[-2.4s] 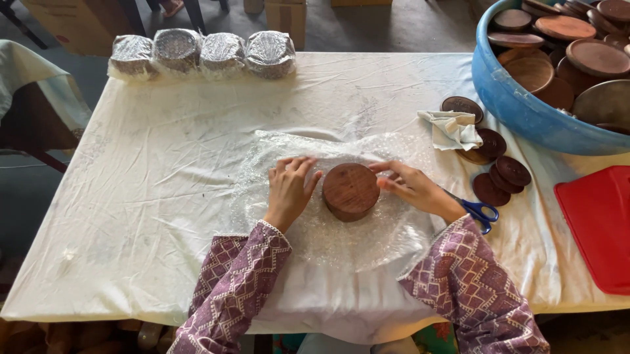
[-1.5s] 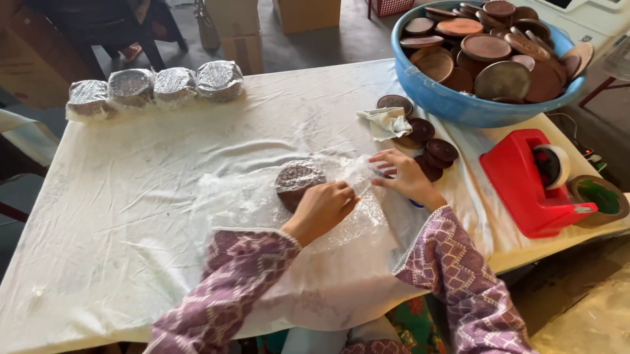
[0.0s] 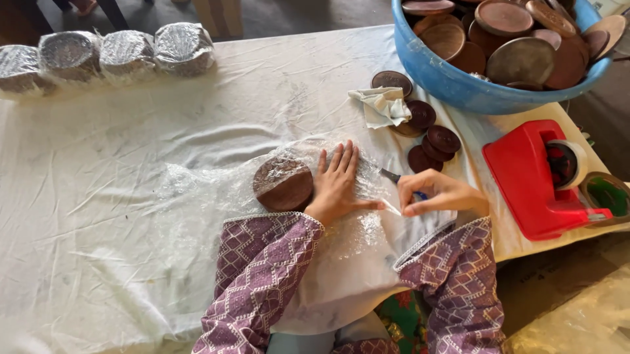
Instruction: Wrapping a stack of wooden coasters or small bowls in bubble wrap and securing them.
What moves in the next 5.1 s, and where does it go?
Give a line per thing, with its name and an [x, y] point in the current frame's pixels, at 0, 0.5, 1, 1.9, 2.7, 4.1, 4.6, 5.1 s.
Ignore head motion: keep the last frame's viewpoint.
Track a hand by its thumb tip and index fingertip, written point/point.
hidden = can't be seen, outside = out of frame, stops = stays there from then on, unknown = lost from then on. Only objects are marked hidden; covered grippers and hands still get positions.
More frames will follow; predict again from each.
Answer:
stack of round wooden coasters: [283, 184] [283, 184] [283, 184] [283, 184] [283, 184] [283, 184] [283, 184] [304, 185]
bubble wrap sheet: [281, 202] [282, 203] [280, 203] [280, 203] [280, 203] [280, 203] [280, 203] [304, 205]
small scrap of clear tape: [391, 207] [406, 225] [385, 150] [383, 156] [385, 164] [487, 81] [504, 80] [504, 80]
left hand: [382, 212]/[354, 145] [368, 174]/[356, 147] [374, 169]/[373, 151] [378, 168]/[383, 155] [382, 177]/[369, 163] [390, 188]/[397, 171] [403, 198]/[409, 187] [295, 192]/[296, 185]
right hand: [408, 216]/[407, 214] [404, 236]/[410, 227] [405, 140]/[406, 135] [389, 156]/[384, 150] [392, 166]/[394, 153] [494, 80]/[504, 84] [501, 105]/[515, 109] [328, 172]/[312, 141]

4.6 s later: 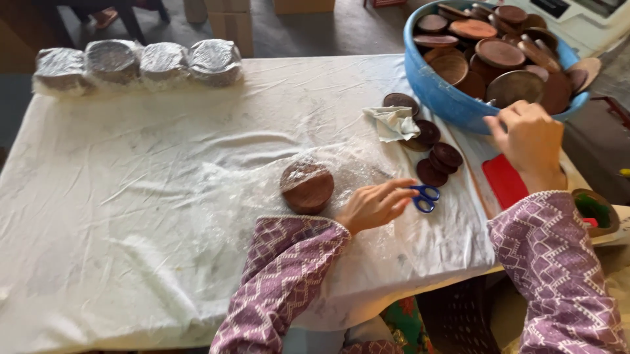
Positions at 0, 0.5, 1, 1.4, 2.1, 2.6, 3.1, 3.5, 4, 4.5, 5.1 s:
stack of round wooden coasters: [307, 187] [319, 184] [318, 183] [316, 183] [302, 183] [304, 182] [309, 182] [309, 183] [312, 184] [335, 163] [325, 167]
bubble wrap sheet: [295, 203] [316, 205] [308, 198] [305, 204] [296, 207] [293, 205] [299, 206] [300, 205] [307, 208] [324, 181] [313, 190]
left hand: [408, 201]/[413, 189] [311, 191]/[312, 184] [281, 187]/[280, 153] [311, 218]/[313, 163] [292, 209]/[294, 173] [198, 141]/[188, 124] [304, 214]/[306, 173] [306, 214]/[307, 176] [310, 213]/[309, 178] [336, 189]/[329, 159] [269, 167]/[281, 145]
right hand: [493, 121]/[506, 125] [339, 176]/[326, 146] [345, 161]/[349, 156] [343, 188]/[346, 185] [309, 215]/[297, 175] [309, 209]/[300, 177] [334, 213]/[335, 183] [387, 239]/[372, 228] [384, 183]/[385, 153] [401, 103]/[394, 100] [339, 205]/[336, 161]

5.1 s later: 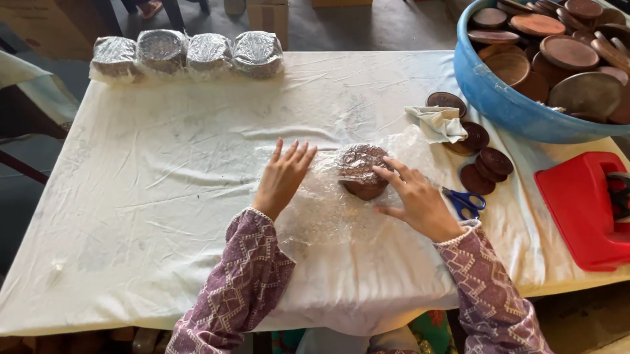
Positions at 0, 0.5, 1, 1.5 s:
left hand: [303, 166]/[316, 145] [335, 182]/[351, 161] [342, 198]/[350, 186] [364, 228]/[357, 228]
right hand: [375, 211]/[376, 165] [379, 207]/[393, 161] [380, 195]/[372, 175] [386, 193]/[382, 177]

